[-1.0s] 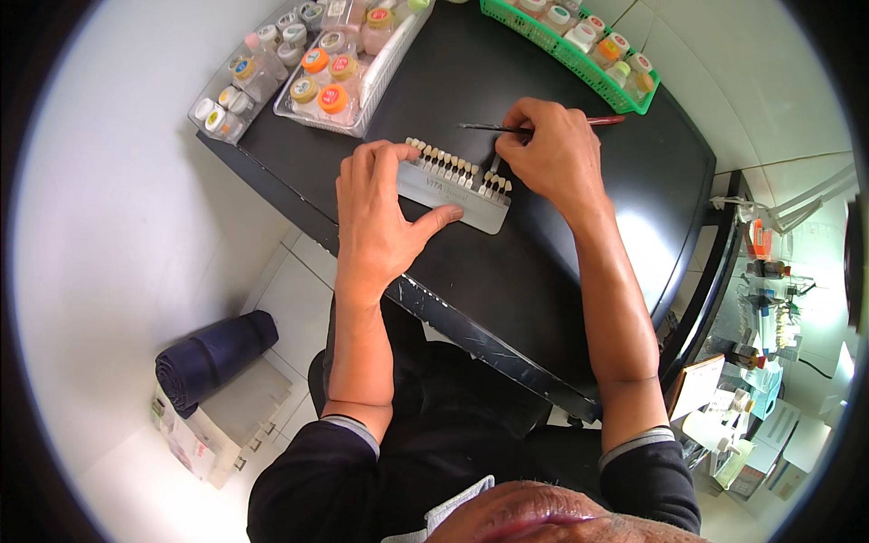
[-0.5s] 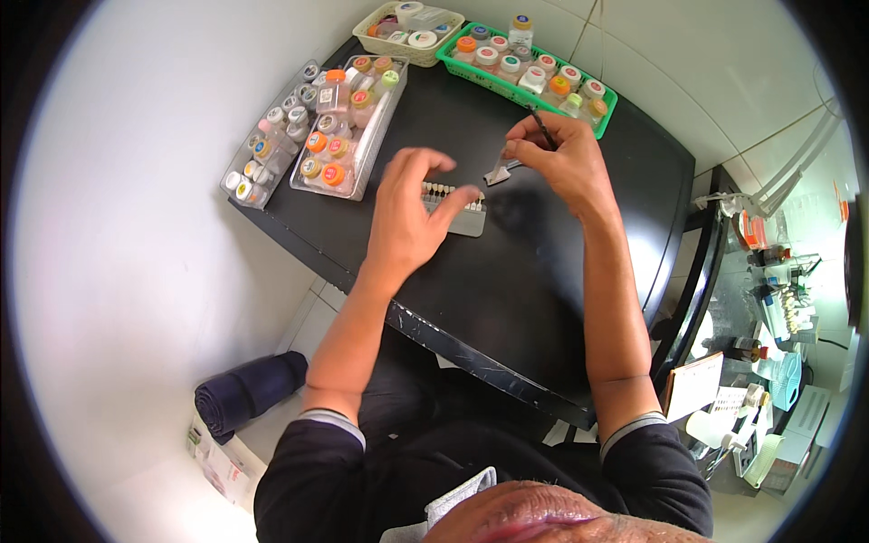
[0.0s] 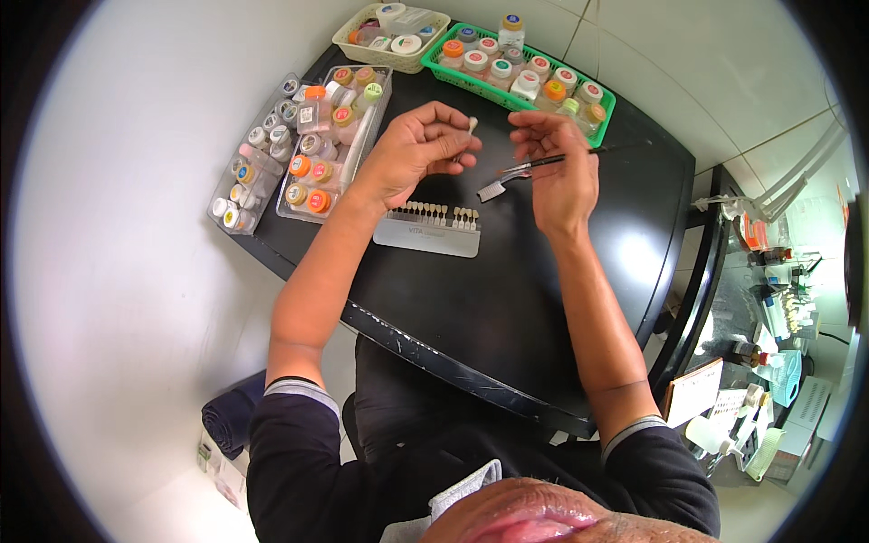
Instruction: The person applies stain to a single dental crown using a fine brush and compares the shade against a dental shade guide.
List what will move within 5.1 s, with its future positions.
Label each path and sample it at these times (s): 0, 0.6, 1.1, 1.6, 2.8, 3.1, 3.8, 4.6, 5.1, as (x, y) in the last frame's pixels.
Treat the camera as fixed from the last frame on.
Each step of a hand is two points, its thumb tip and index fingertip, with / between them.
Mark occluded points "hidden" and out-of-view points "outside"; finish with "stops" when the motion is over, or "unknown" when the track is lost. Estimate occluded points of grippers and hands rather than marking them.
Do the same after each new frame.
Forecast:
fine black-handled brush: (554, 159) (517, 180) (496, 183) (472, 235) (463, 247) (458, 247) (468, 240) (466, 241) (454, 243)
single tooth shade tab on metal stem: (471, 126) (399, 111) (385, 251) (392, 255) (395, 256) (393, 258) (386, 248) (386, 248) (386, 255)
left hand: (469, 139)/(470, 133) (411, 122)/(405, 119) (384, 260)/(376, 262) (390, 264)/(390, 249) (392, 262)/(393, 260) (391, 263)/(392, 263) (386, 257)/(381, 253) (379, 261)/(377, 254) (379, 262)/(379, 258)
right hand: (563, 123)/(516, 124) (499, 157)/(482, 161) (459, 186)/(455, 184) (435, 236)/(428, 240) (417, 247)/(418, 246) (418, 247)/(418, 249) (428, 239)/(426, 234) (425, 243)/(422, 239) (416, 247)/(418, 244)

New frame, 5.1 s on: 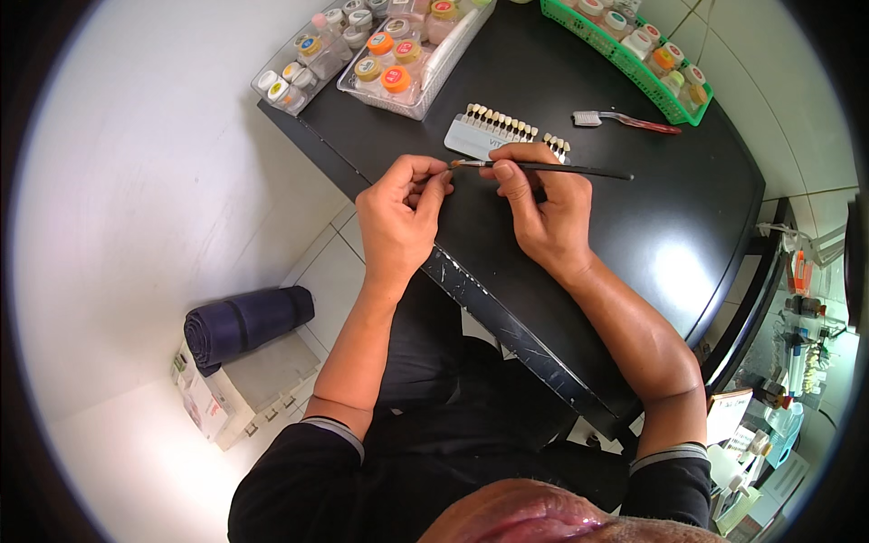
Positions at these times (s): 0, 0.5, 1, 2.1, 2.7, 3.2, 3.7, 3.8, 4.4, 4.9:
single tooth shade tab on metal stem: (452, 167) (461, 168) (462, 169) (462, 181) (464, 183) (464, 180) (465, 181) (465, 179) (463, 169) (453, 160)
left hand: (441, 172)/(442, 169) (445, 177)/(445, 173) (449, 177)/(446, 174) (454, 185)/(448, 162) (453, 187)/(451, 165) (453, 187)/(449, 165) (453, 188)/(447, 166) (453, 187)/(447, 166) (448, 180)/(442, 176) (440, 177)/(435, 171)
right hand: (498, 158)/(499, 158) (494, 164)/(500, 163) (488, 170)/(495, 167) (495, 163)/(502, 165) (498, 160)/(506, 164) (500, 158)/(509, 162) (499, 163)/(505, 165) (499, 162)/(505, 166) (516, 148)/(513, 144) (515, 150)/(508, 143)

